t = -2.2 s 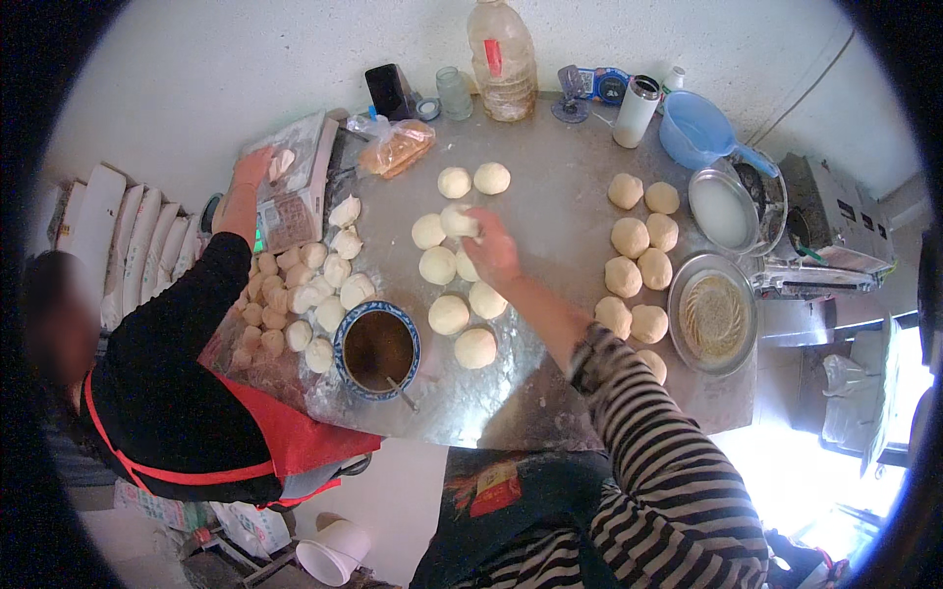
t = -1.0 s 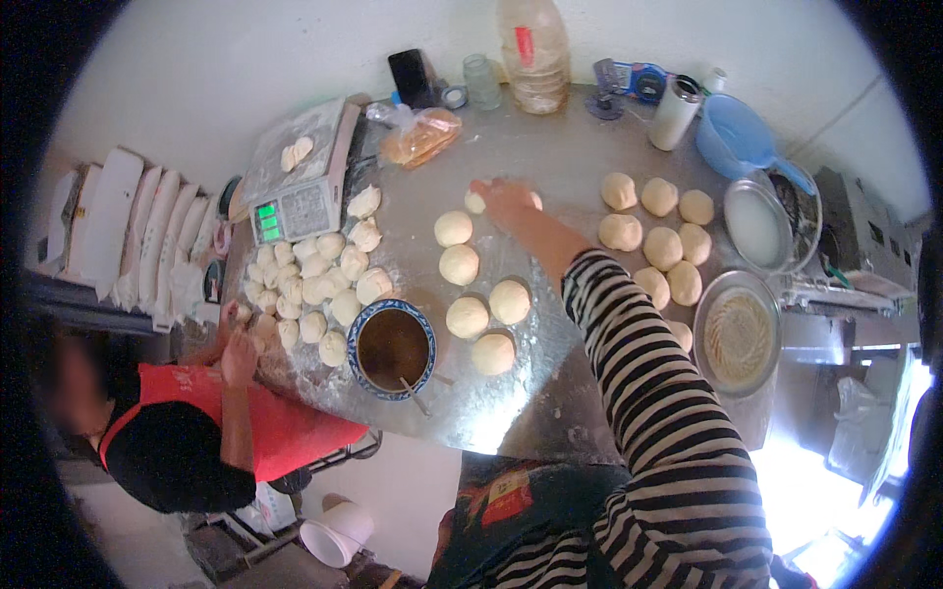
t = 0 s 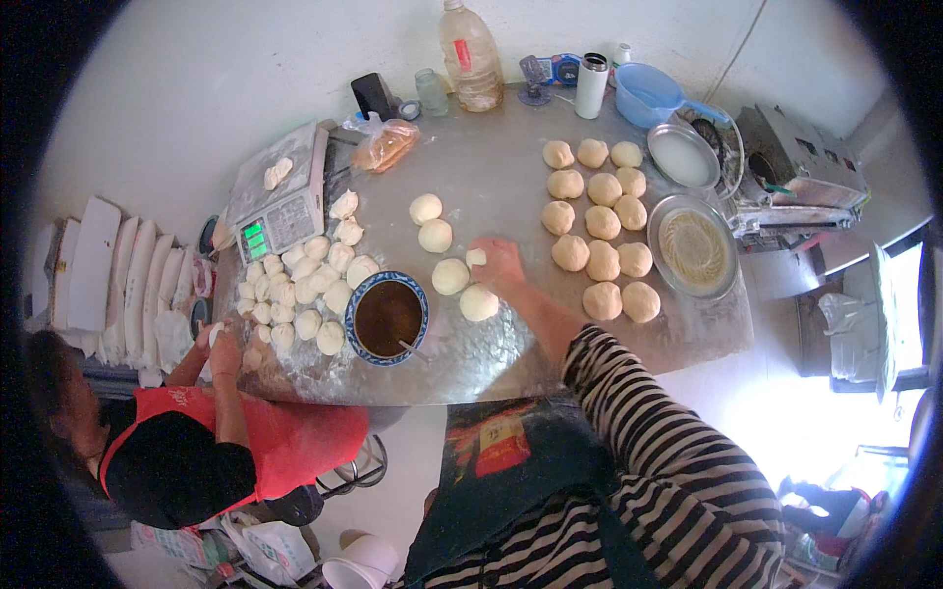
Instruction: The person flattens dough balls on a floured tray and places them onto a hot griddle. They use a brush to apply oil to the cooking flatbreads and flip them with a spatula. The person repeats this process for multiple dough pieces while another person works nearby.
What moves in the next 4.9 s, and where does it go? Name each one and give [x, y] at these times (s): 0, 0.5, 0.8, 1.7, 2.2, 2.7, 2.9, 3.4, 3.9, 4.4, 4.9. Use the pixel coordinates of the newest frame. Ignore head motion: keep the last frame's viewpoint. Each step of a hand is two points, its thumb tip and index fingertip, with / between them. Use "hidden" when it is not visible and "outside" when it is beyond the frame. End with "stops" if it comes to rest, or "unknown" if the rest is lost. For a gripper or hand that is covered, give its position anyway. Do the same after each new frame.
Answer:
round dough ball: [482, 259] [564, 300] [566, 301] [566, 301] [566, 301] hidden hidden hidden hidden hidden hidden
left hand: [447, 486]/[449, 485] [433, 444]/[434, 438] [423, 420]/[425, 419] [435, 446]/[435, 443] [449, 439]/[450, 436] [577, 386]/[576, 382] [616, 384]/[615, 380] [735, 368]/[732, 366] [750, 304]/[746, 305] [729, 301]/[724, 304] [783, 291]/[779, 294]
right hand: [476, 270]/[477, 248] [561, 299]/[564, 264] [554, 271]/[550, 250] [543, 235]/[559, 211] [631, 366]/[635, 347] [678, 380]/[679, 367] [738, 406]/[740, 396] [724, 459]/[726, 454] [760, 442]/[757, 442] [761, 423]/[756, 424] [807, 380]/[803, 379]

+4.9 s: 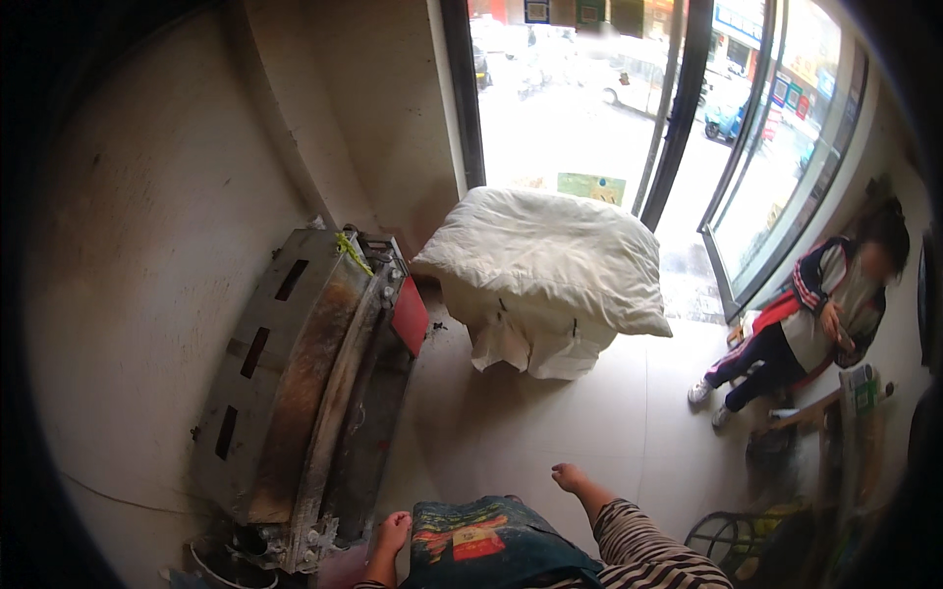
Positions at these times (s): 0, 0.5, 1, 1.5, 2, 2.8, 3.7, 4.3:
left hand: [403, 517]/[407, 518] [391, 521]/[393, 525] [378, 452]/[381, 453] [402, 525]/[407, 522] [424, 496]/[427, 496] [452, 496]/[450, 496] [472, 494]/[474, 492] [449, 501]/[452, 500]
right hand: [552, 475]/[552, 471] [555, 482]/[558, 480] [473, 401]/[475, 397] [407, 329]/[405, 324] [364, 271]/[368, 266] [375, 249]/[379, 248] [366, 256]/[368, 251] [370, 254]/[370, 264]

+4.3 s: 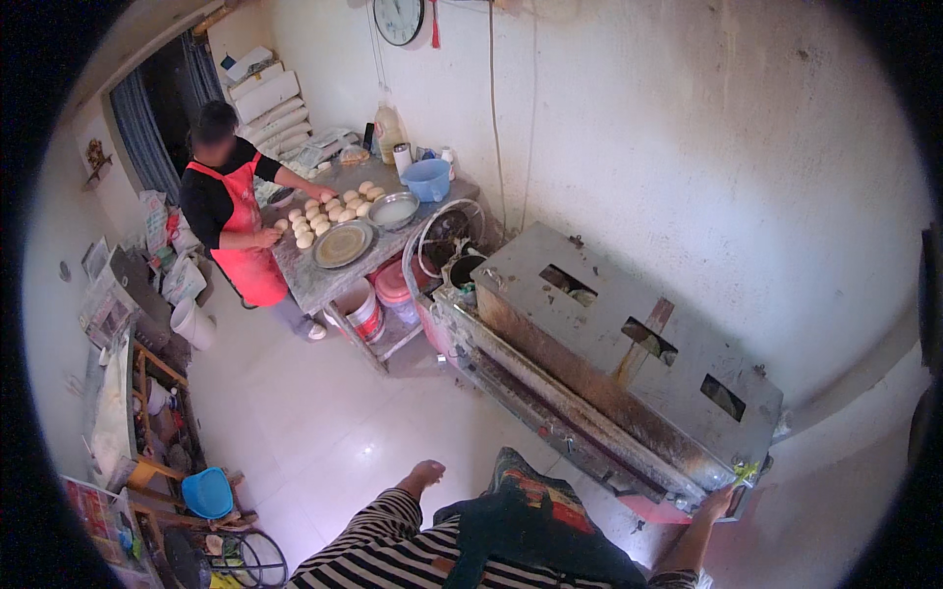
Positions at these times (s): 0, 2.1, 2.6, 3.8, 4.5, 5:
left hand: [446, 470]/[447, 472] [440, 488]/[439, 490] [444, 469]/[444, 472] [424, 474]/[423, 477] [414, 483]/[414, 484] [412, 477]/[413, 479]
right hand: [733, 484]/[724, 481] [720, 495]/[727, 499] [718, 492]/[725, 495] [711, 498]/[730, 493] stops

